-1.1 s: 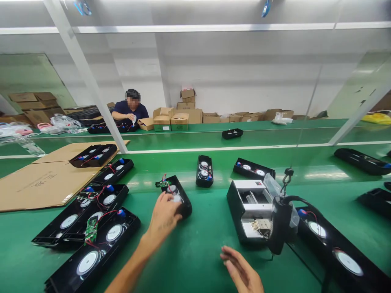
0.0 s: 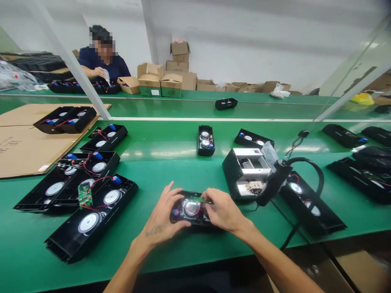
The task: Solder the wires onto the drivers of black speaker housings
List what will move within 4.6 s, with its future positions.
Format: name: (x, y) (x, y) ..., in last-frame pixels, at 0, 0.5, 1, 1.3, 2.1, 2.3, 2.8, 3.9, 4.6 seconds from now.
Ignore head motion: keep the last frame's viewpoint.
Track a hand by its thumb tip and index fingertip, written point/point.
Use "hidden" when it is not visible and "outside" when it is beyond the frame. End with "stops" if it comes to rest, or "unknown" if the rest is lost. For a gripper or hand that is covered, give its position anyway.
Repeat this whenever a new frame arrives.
black speaker housing with two drivers: (197, 211) (204, 214) (204, 215) (208, 216) (203, 204) (202, 205) (202, 201) (200, 204) (205, 214)
left hand: (188, 220)/(185, 199) (194, 223)/(193, 219) (186, 208)/(190, 209) (189, 212)/(193, 211) (197, 216)/(194, 211) (196, 215)/(191, 208) (195, 209)/(189, 204) (197, 211)/(190, 204) (190, 227)/(193, 226)
right hand: (206, 202)/(205, 204) (213, 216)/(201, 218) (213, 219)/(201, 222) (213, 231)/(203, 236) (205, 210)/(200, 213) (203, 214)/(198, 206) (200, 209)/(198, 204) (199, 210)/(199, 204) (257, 183)/(269, 181)

